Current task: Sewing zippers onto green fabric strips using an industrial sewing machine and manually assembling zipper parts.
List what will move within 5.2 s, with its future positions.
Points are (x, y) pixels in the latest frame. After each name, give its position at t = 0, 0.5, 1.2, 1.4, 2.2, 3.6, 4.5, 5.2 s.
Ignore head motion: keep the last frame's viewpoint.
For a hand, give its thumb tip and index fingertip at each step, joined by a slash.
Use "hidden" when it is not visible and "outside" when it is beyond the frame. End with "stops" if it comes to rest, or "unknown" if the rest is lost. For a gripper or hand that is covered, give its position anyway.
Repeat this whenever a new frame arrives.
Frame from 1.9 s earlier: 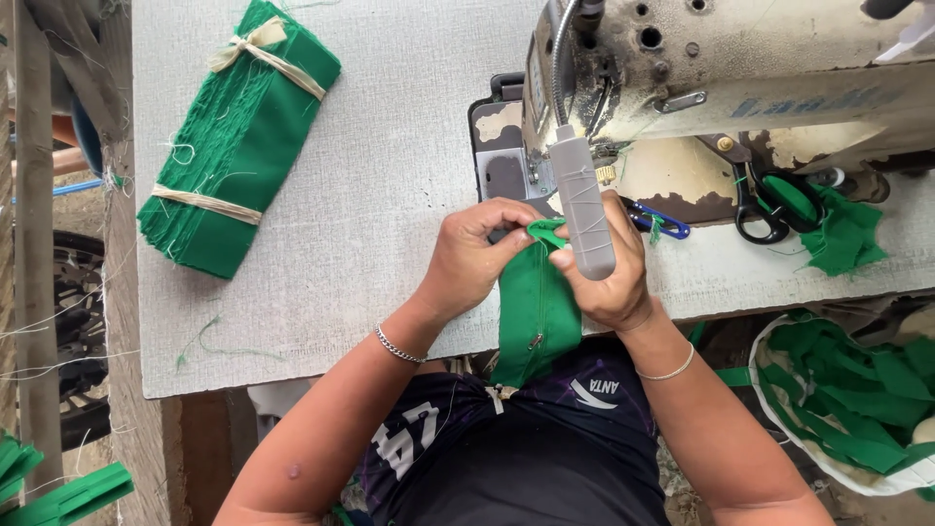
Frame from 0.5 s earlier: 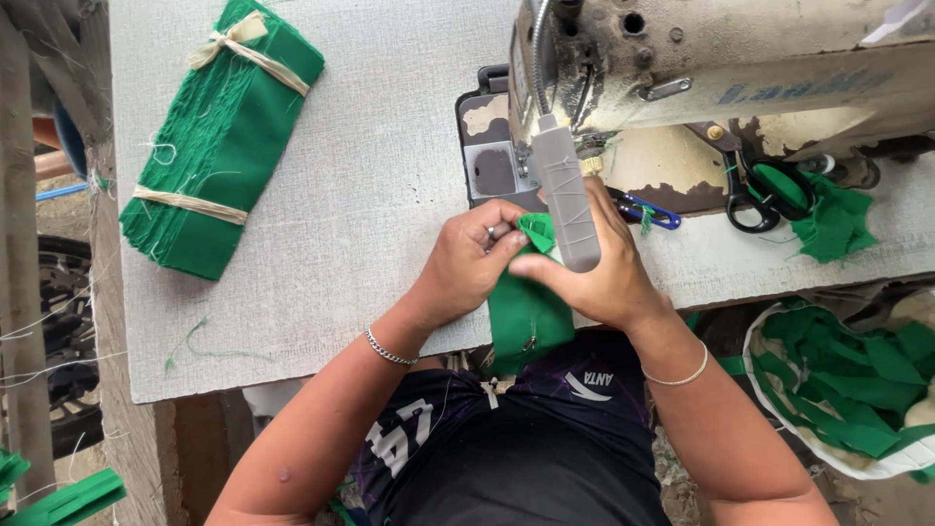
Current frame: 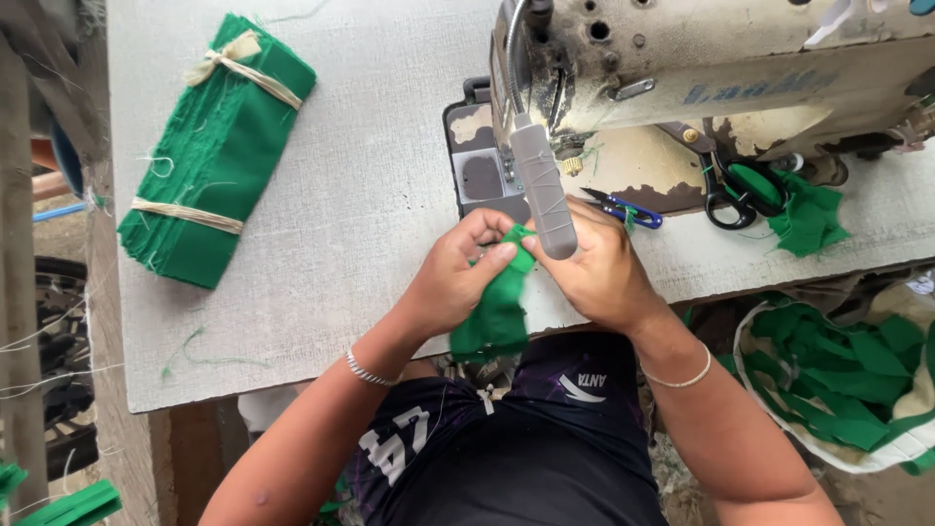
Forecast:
green fabric strip with zipper: (494, 302) (375, 215) (418, 240) (418, 240) (399, 259) (396, 221) (393, 206) (391, 207)
left hand: (512, 245)/(518, 236) (482, 212)/(481, 211) (504, 209)/(511, 205) (507, 211)/(514, 207) (504, 219)/(504, 229) (487, 213)/(488, 214) (503, 211)/(496, 200) (492, 184)/(491, 199)
right hand: (526, 234)/(525, 235) (489, 234)/(493, 235) (512, 234)/(522, 229) (514, 231)/(518, 230) (522, 219)/(517, 227) (539, 207)/(544, 206) (537, 198)/(556, 219) (536, 218)/(512, 201)

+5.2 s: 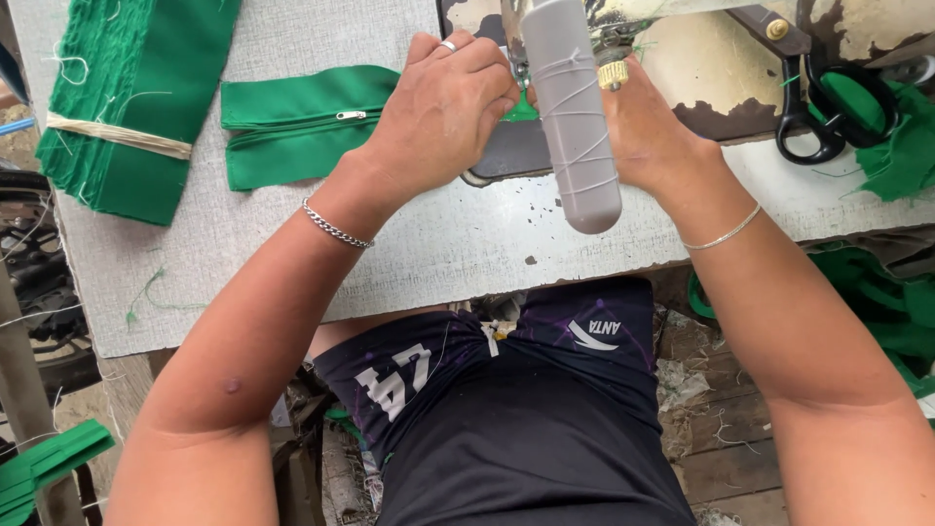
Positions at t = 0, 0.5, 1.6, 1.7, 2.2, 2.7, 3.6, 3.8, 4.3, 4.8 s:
left hand: (505, 89)/(503, 109) (514, 102)/(506, 108) (485, 104)/(506, 114) (484, 106)/(504, 118) (497, 115)/(499, 123) (520, 134)/(497, 120) (510, 94)/(501, 115) (506, 98)/(506, 110) (509, 97)/(506, 107) (500, 89)/(514, 103)
right hand: (559, 135)/(530, 111) (603, 53)/(532, 91) (540, 125)/(535, 118) (537, 118)/(536, 125) (540, 111)/(545, 106) (535, 104)/(545, 110) (547, 96)/(561, 103) (541, 118)/(532, 105) (540, 127)/(524, 95) (534, 104)/(585, 113)

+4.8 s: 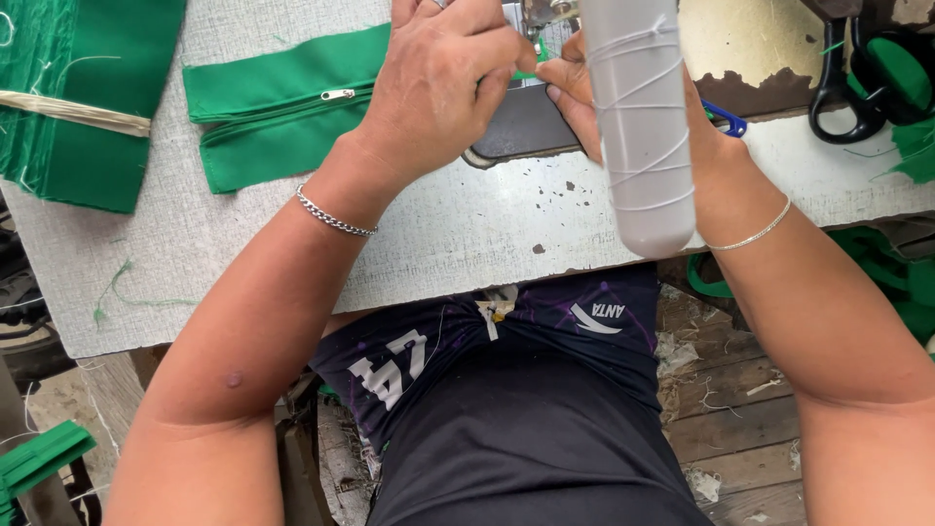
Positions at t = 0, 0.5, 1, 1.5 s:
green fabric strip with zipper: (365, 94) (364, 98) (357, 76) (362, 67)
left hand: (505, 54)/(520, 71) (494, 77)/(515, 84) (472, 74)/(517, 67) (465, 71)/(520, 60)
right hand: (542, 71)/(601, 84) (547, 76)/(613, 66) (548, 67)/(568, 80) (571, 89)/(588, 79)

